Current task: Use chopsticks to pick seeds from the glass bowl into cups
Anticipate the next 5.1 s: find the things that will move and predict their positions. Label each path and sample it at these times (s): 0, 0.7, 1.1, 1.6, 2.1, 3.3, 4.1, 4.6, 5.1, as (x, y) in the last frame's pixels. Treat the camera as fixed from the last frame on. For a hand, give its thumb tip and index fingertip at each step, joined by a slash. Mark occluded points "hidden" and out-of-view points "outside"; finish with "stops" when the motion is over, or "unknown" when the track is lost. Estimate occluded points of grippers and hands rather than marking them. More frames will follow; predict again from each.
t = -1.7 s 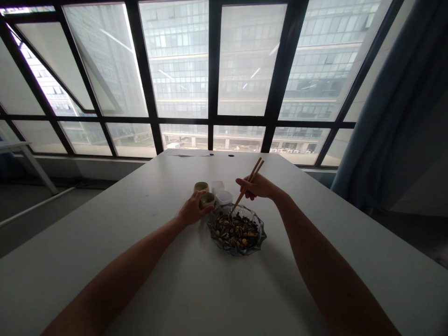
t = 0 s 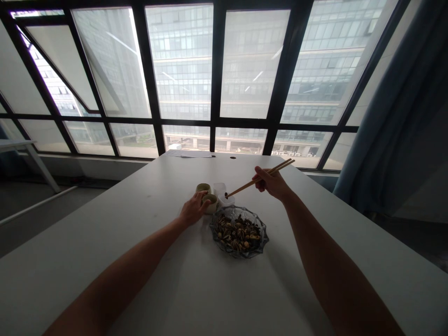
wooden chopsticks: (260, 178) (261, 174) (264, 172) (262, 174) (261, 176) (262, 176) (258, 179) (254, 190) (252, 190)
dark seed: (226, 195) (222, 185) (218, 185) (226, 186) (231, 191) (227, 190) hidden hidden hidden
left hand: (209, 200)/(207, 192) (199, 199)/(199, 195) (197, 200)/(198, 199) (200, 198)/(197, 193) (214, 207)/(214, 202) (216, 203)/(218, 205) (217, 204)/(219, 204) (219, 209)/(214, 211) (214, 212)/(209, 213)
right hand: (256, 167)/(254, 179) (247, 166)/(247, 178) (254, 162)/(249, 174) (253, 164)/(251, 176) (251, 168)/(252, 180) (254, 166)/(252, 178) (248, 170)/(250, 184) (241, 185)/(249, 198) (239, 185)/(248, 196)

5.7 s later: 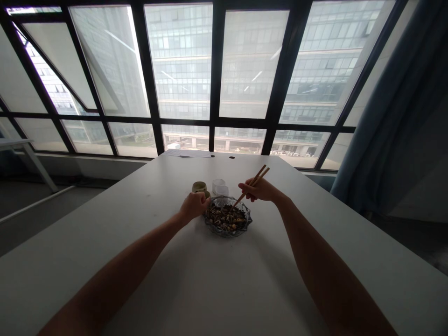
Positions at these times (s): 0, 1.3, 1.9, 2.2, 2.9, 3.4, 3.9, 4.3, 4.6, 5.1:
wooden chopsticks: (250, 188) (258, 184) (258, 186) (258, 182) (262, 177) (264, 177) (268, 175) (246, 176) (235, 182) (244, 182)
pale round seed: hidden hidden (239, 214) (230, 205) (227, 196) (228, 197) (233, 184) (212, 181) hidden hidden
left hand: (209, 199)/(202, 205) (205, 199)/(204, 192) (203, 204)/(201, 190) stops
right hand: (236, 187)/(245, 195) (241, 185)/(252, 195) (242, 183)/(251, 194) (251, 171)/(255, 184) (253, 167)/(254, 180) (253, 168)/(254, 182) (265, 166)/(265, 172) (243, 162)/(240, 176) (231, 173)/(228, 184) (242, 165)/(241, 183)

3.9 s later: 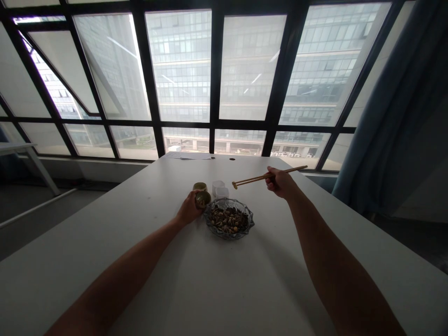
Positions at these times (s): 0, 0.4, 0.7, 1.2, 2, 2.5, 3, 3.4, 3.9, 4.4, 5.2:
wooden chopsticks: (270, 175) (248, 177) (237, 183) (246, 183) (260, 214) (261, 216) (263, 218) (263, 213) (260, 205) (261, 205) (264, 218)
pale round seed: (234, 185) (214, 183) hidden hidden hidden hidden hidden hidden hidden hidden hidden
left hand: (204, 208)/(200, 191) (204, 208)/(201, 191) (205, 207)/(201, 191) (204, 208)/(201, 192) (205, 207)/(201, 193) (206, 208)/(202, 193) (206, 208)/(202, 192) (206, 209)/(202, 193) (188, 196)/(189, 186) (200, 196)/(199, 189) (199, 197)/(199, 191)
right hand: (266, 167)/(267, 173) (245, 163)/(242, 177) (233, 174)/(230, 185) (244, 166)/(243, 184) (253, 205)/(251, 217) (249, 209)/(252, 220) (249, 209)/(260, 222) (250, 205)/(257, 218) (257, 195)/(256, 205) (258, 194)/(255, 204) (255, 211)/(250, 218)

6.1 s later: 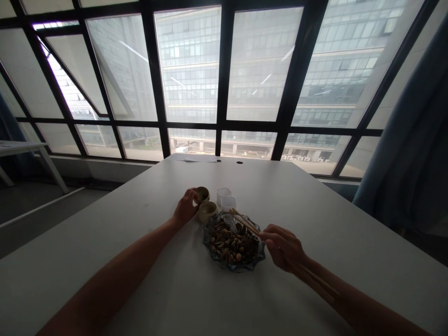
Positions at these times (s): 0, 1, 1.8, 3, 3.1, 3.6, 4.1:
wooden chopsticks: (277, 249) (247, 192) (251, 192) (272, 202) (269, 204) (266, 207) (272, 198)
small light seed: (232, 212) (219, 195) (219, 191) hidden hidden hidden hidden
dark reddish seed: hidden hidden hidden hidden hidden (238, 225) (235, 215)
right hand: (266, 240)/(258, 241) (238, 183)/(237, 195) (243, 183)/(241, 193) (255, 197)/(260, 212) (251, 200)/(258, 214) (247, 207)/(256, 220) (262, 186)/(262, 201)

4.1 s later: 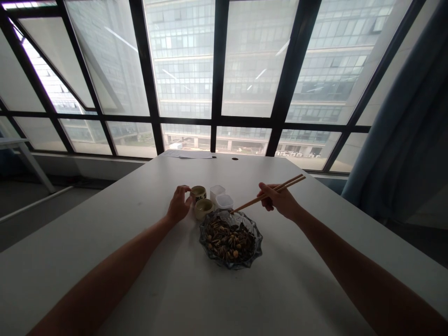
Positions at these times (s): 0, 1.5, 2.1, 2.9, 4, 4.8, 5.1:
wooden chopsticks: (269, 194) (273, 217) (273, 186) (259, 208) stops
dark reddish seed: (232, 212) (225, 184) (229, 191) (230, 220) (226, 221) stops
left hand: (192, 196)/(192, 192) (204, 215)/(205, 196) (205, 213)/(205, 194) (195, 203)/(195, 194) (197, 203)/(191, 188) (211, 200)/(215, 196) (215, 204)/(220, 202)
right hand: (258, 183)/(259, 197) (254, 206)/(253, 210) (267, 171)/(267, 184) (256, 195)/(258, 206) (254, 198)/(256, 210) stops

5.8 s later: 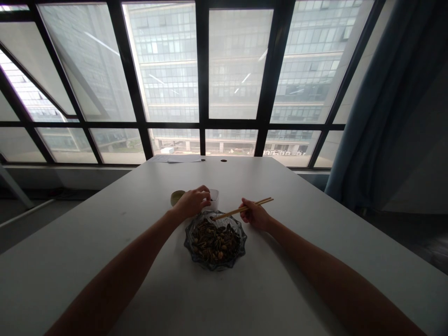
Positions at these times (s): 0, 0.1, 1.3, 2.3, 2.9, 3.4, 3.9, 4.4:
wooden chopsticks: (243, 209) (243, 209) (251, 199) (247, 203) (250, 203) (252, 200) stops
glass bowl of seeds: (215, 241) (215, 241) (215, 241) (219, 240) (229, 244) stops
dark reddish seed: (213, 219) (213, 218) (217, 197) hidden hidden hidden hidden hidden
small striped seed: hidden hidden hidden hidden (217, 226) (221, 223) (226, 216) (226, 217)
left hand: (209, 203)/(208, 203) (210, 199)/(209, 202) (205, 202)/(204, 201) (197, 224)/(188, 231) (191, 216)/(193, 211) stops
right hand: (239, 198)/(241, 208) (239, 198)/(241, 208) (252, 186)/(247, 197) (234, 199)/(237, 209) (238, 196)/(242, 208) (242, 191)/(245, 204) (247, 185)/(251, 197) (246, 187)/(252, 199)

